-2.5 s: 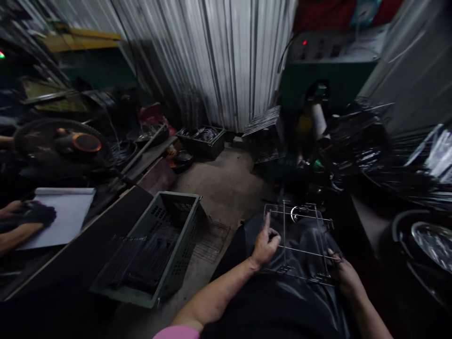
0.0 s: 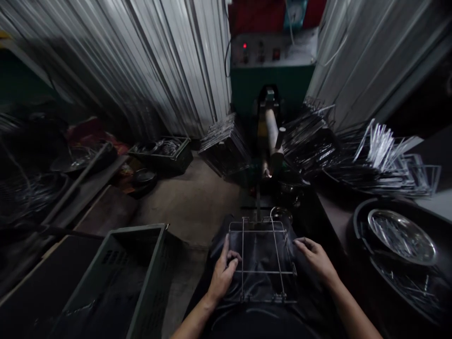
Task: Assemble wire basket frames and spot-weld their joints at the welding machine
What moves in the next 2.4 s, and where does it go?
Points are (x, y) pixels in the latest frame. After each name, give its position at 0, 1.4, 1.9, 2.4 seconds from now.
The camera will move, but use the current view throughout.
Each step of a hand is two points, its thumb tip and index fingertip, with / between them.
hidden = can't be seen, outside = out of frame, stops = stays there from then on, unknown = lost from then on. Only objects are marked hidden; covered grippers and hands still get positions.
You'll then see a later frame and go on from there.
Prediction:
wire grid frame with hook: (260, 261) (264, 241) (261, 232) (261, 232)
left hand: (236, 258)/(227, 234) (237, 256)/(231, 231) (238, 174)/(233, 170) (244, 158)/(234, 156)
right hand: (295, 241)/(294, 246) (313, 143)/(315, 144) unknown

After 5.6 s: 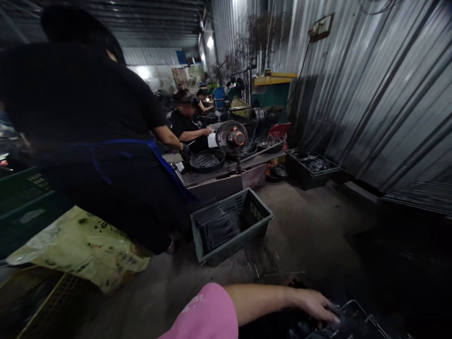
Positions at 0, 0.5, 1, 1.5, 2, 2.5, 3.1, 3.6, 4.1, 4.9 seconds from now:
wire grid frame with hook: (357, 324) (357, 324) outside outside outside outside outside outside outside outside
left hand: (340, 327)/(341, 318) (339, 332)/(340, 315) (328, 316)/(330, 311) (345, 324)/(339, 318) (365, 333)/outside (352, 332)/(347, 328) outside/(353, 320) outside/(354, 322) (342, 334)/(349, 326) outside/(332, 323)

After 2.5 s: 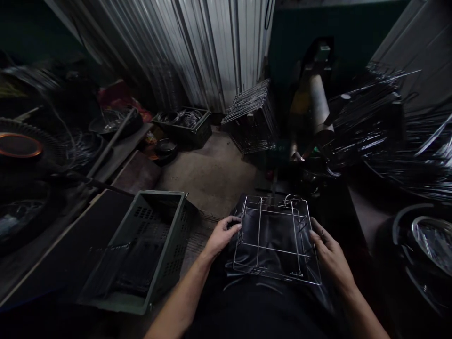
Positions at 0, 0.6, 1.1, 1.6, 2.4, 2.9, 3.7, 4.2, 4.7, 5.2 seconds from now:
wire grid frame with hook: (275, 239) (274, 238) (275, 238) (274, 238) (274, 245) (275, 249) (281, 250) (281, 250) (281, 250) (274, 240)
wire grid panel with crossbars: (277, 239) (276, 239) (275, 238) (275, 238) (275, 247) (234, 200) (318, 246) (339, 269) (300, 249) (276, 238)
left hand: (242, 225)/(242, 222) (244, 226)/(243, 215) (244, 227)/(245, 214) (242, 228)/(245, 218) (238, 267)/(237, 228) (194, 210)/(201, 199) (312, 279)/(321, 262) (287, 241)/(284, 215) (288, 242)/(277, 204) (252, 206)/(250, 194)
right hand: (311, 229)/(309, 218) (309, 233)/(306, 221) (307, 234)/(304, 222) (305, 235)/(301, 223) (309, 251)/(304, 237) (320, 228)/(316, 210) (349, 224)/(324, 216) (370, 244)/(372, 258) unknown

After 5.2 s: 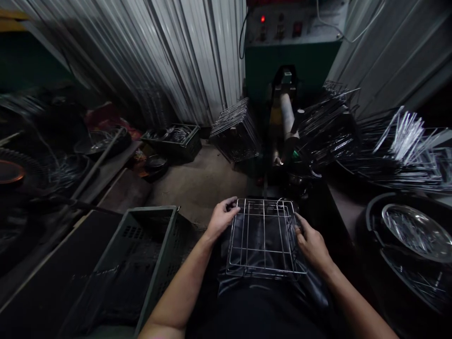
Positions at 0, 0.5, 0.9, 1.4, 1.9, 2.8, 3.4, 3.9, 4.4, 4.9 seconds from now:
wire grid panel with crossbars: (264, 236) (264, 238) (263, 238) (266, 237) (268, 226) (329, 202) (262, 230) (262, 235) (264, 235) (265, 237)
left hand: (240, 209)/(238, 199) (237, 226)/(236, 213) (237, 232)/(235, 217) (239, 273)/(231, 223) (238, 265)/(233, 229) (314, 192)/(321, 190) (241, 202)/(239, 195) (238, 199)/(237, 195) (242, 198)/(241, 194) (242, 214)/(242, 199)
right hand: (296, 228)/(292, 213) (292, 230)/(290, 215) (292, 230)/(292, 221) (284, 268)/(277, 263) (301, 242)/(296, 239) (352, 210)/(354, 197) (294, 223)/(291, 211) (296, 234)/(292, 216) (301, 238)/(296, 219) (298, 236)/(294, 225)

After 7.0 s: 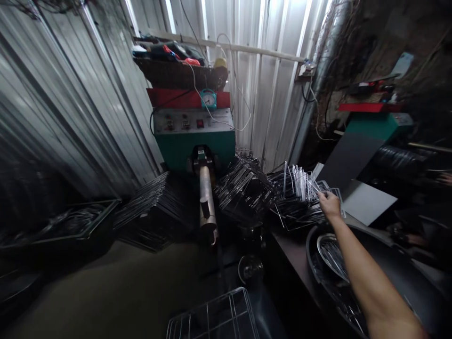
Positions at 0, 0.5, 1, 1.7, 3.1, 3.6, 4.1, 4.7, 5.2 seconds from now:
large rectangular wire loop: (300, 207) (302, 238) (303, 248) (293, 273) outside outside outside outside outside
right hand: (319, 192)/(316, 194) (335, 212)/(332, 212) (337, 234)/(336, 232) (336, 244)/(336, 242) (240, 322)/(242, 325) outside outside outside outside

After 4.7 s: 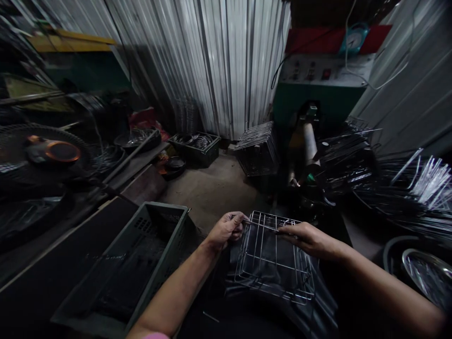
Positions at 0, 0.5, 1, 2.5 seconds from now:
large rectangular wire loop: (254, 271) (252, 269) (268, 260) (268, 274)
left hand: (245, 214)/(247, 223) (242, 213)/(241, 220) (245, 205)/(246, 209) (229, 247)/(239, 234)
right hand: (285, 239)/(272, 234) (282, 228)/(272, 224) (304, 212)/(296, 208) (282, 211)/(276, 212)

